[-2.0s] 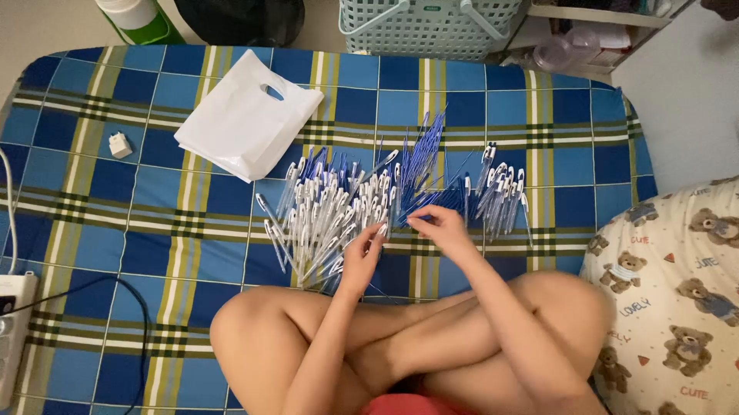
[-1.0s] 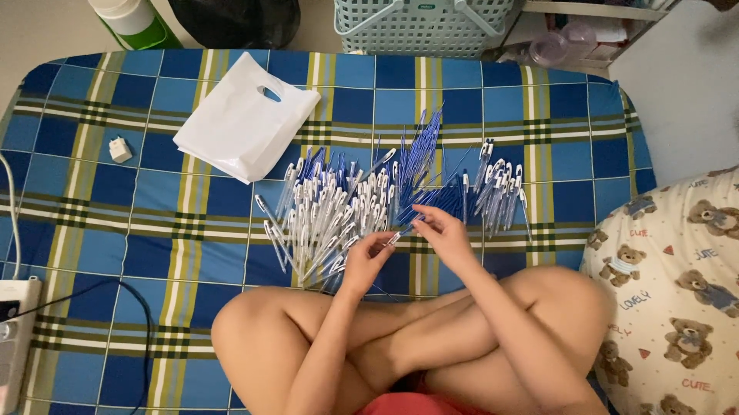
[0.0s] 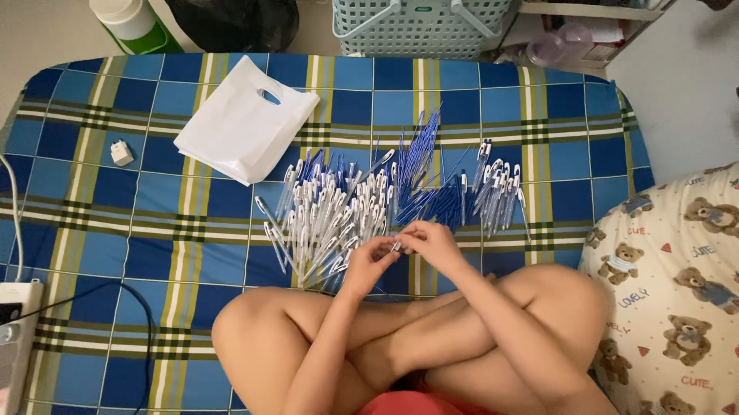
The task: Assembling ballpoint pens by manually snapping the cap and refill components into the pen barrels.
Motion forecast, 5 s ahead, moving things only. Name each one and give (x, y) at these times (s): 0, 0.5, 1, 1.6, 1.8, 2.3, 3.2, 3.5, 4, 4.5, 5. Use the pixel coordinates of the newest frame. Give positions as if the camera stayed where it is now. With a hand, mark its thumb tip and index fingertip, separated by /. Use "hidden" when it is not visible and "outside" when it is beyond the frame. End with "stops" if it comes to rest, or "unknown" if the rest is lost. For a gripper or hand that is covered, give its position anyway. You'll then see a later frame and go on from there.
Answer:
clear pen barrel with white clip: (395, 247) (499, 168) hidden hidden hidden hidden hidden hidden hidden hidden hidden
thin blue ink refill: hidden hidden hidden hidden hidden hidden hidden hidden (405, 175) (419, 191) (423, 202)
left hand: (396, 254)/(397, 240) (370, 243)/(371, 230) (365, 246)/(364, 235) (358, 241)/(360, 234) (358, 241)/(360, 234) (362, 242)/(364, 236) (371, 242)/(365, 235) (373, 243)/(366, 234) (377, 244)/(371, 234) (378, 244)/(373, 230) (380, 246)/(384, 236)
right hand: (398, 237)/(400, 237) (492, 169)/(504, 164) (462, 189)/(468, 187) (406, 225)/(401, 223) (414, 214)/(411, 210) (417, 221)/(416, 219) (391, 191)/(397, 193) (394, 183)/(402, 185) (394, 181)/(401, 182) (411, 185)/(417, 188) (418, 204)/(421, 203)

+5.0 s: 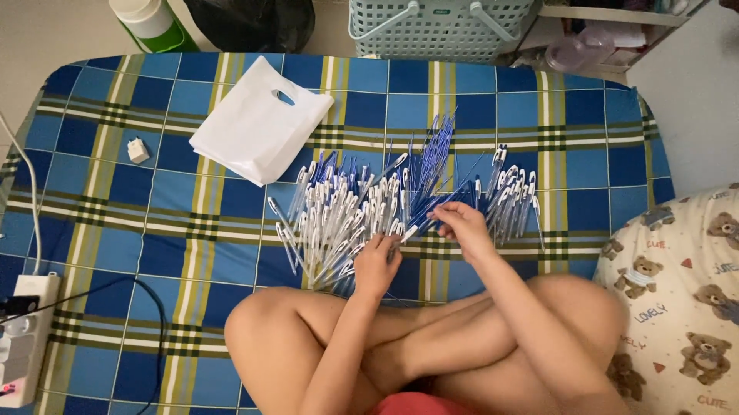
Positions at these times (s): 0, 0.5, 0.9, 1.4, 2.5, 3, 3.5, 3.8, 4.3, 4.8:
thin blue ink refill: (441, 207) (438, 201) (427, 211) (426, 209) hidden hidden hidden hidden hidden hidden
right hand: (435, 210)/(438, 208) (431, 204)/(436, 202) (420, 212)/(423, 208) (419, 212)/(422, 207) (426, 232)/(427, 228) (417, 227)/(417, 221) (419, 212)/(417, 207) (414, 216)/(414, 212) (415, 216)/(416, 216) (418, 212)/(440, 238)

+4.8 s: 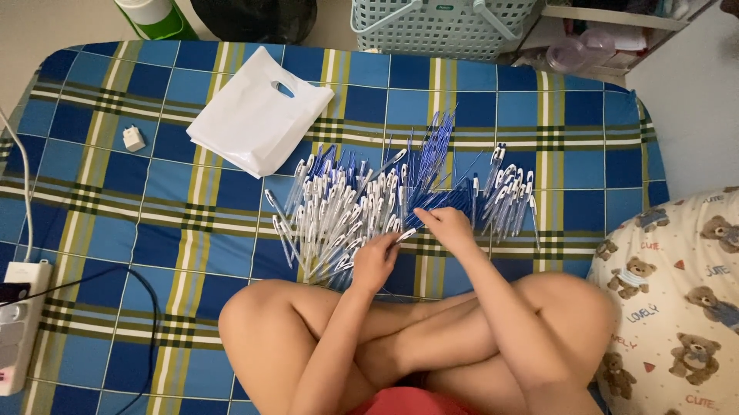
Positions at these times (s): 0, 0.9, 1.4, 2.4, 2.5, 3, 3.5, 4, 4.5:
left hand: (398, 245)/(401, 237) (395, 237)/(402, 235) (397, 239)/(403, 234) (391, 241)/(387, 240) stops
right hand: (416, 208)/(438, 235) (411, 220)/(412, 218) (408, 220)/(406, 219) (431, 213)/(426, 208) (431, 219)/(423, 212) (422, 213)/(420, 211) (415, 222)/(415, 219) (422, 218)/(421, 218) (422, 213)/(418, 214)

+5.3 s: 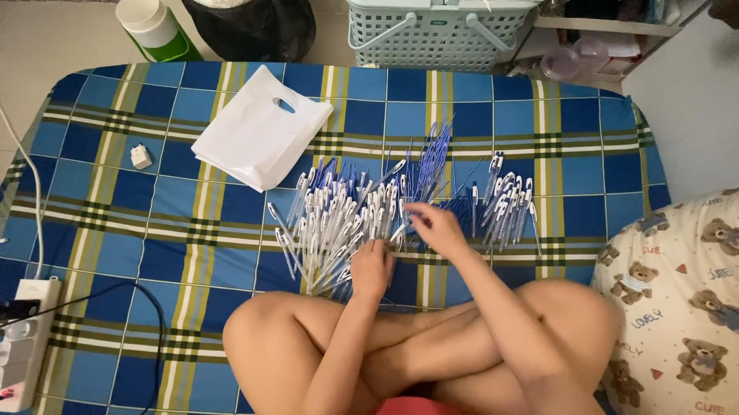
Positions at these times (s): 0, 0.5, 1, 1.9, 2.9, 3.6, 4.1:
right hand: (410, 222)/(400, 210) (420, 231)/(420, 231) (415, 238)/(417, 236) (418, 215)/(415, 217) (412, 230)/(409, 225) (420, 218)/(414, 208) (412, 223)/(411, 218)

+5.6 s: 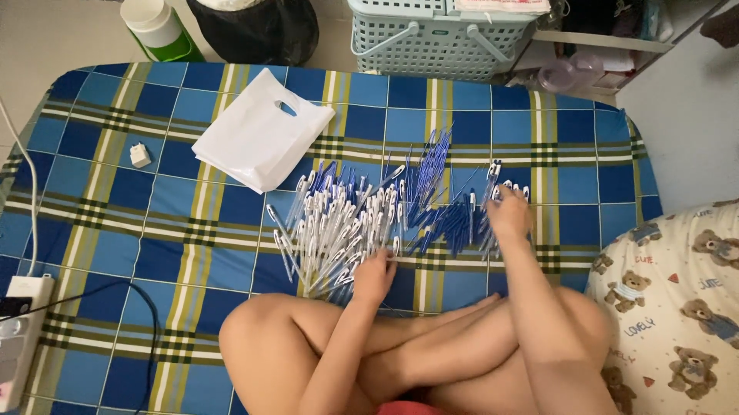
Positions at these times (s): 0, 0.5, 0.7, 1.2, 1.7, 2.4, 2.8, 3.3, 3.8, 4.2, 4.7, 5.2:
thin blue ink refill: hidden hidden (430, 181) (434, 195) (439, 222) (430, 226) hidden hidden hidden hidden hidden hidden
small blue pen cap: hidden hidden hidden hidden hidden hidden hidden hidden hidden (413, 243) (420, 228) (419, 230)
right hand: (485, 203)/(493, 190) (421, 191)/(426, 186) (422, 192)/(429, 183) (427, 200)/(435, 190) (446, 219)/(452, 210) (434, 221)/(444, 211) (410, 245)/(400, 236) (406, 270)/(427, 278) (410, 272)/(421, 278) (410, 249)/(411, 246) (423, 230)/(420, 225) (422, 228)/(420, 228)

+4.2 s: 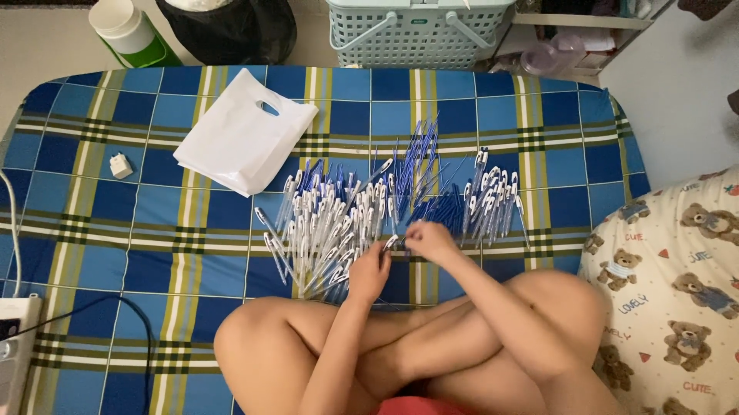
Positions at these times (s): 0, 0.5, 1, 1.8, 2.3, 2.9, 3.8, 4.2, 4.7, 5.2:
clear pen barrel with white clip: (389, 243) (390, 244) (390, 243) (397, 246) (395, 243) (487, 200) hidden hidden hidden hidden
thin blue ink refill: hidden hidden hidden hidden hidden hidden (414, 188) (416, 204) (411, 216) hidden
small blue pen cap: (406, 236) (411, 221) (411, 222) (406, 237) (401, 236) hidden hidden hidden hidden hidden
left hand: (387, 251)/(387, 247) (388, 252)/(389, 249) (388, 252)/(389, 248) (393, 253)/(393, 248) (393, 251)/(395, 246) (394, 237)/(387, 232) (387, 266)/(388, 253) (388, 259)/(389, 253) (390, 260)/(389, 257) (381, 254)/(380, 250)
right hand: (403, 242)/(404, 239) (415, 222)/(412, 218) (413, 221)/(412, 220) (405, 234)/(413, 246) (404, 235)/(401, 236) (480, 202)/(487, 189) (406, 191)/(416, 199) (412, 198)/(415, 201) (406, 210)/(408, 210) (396, 230)/(400, 227)

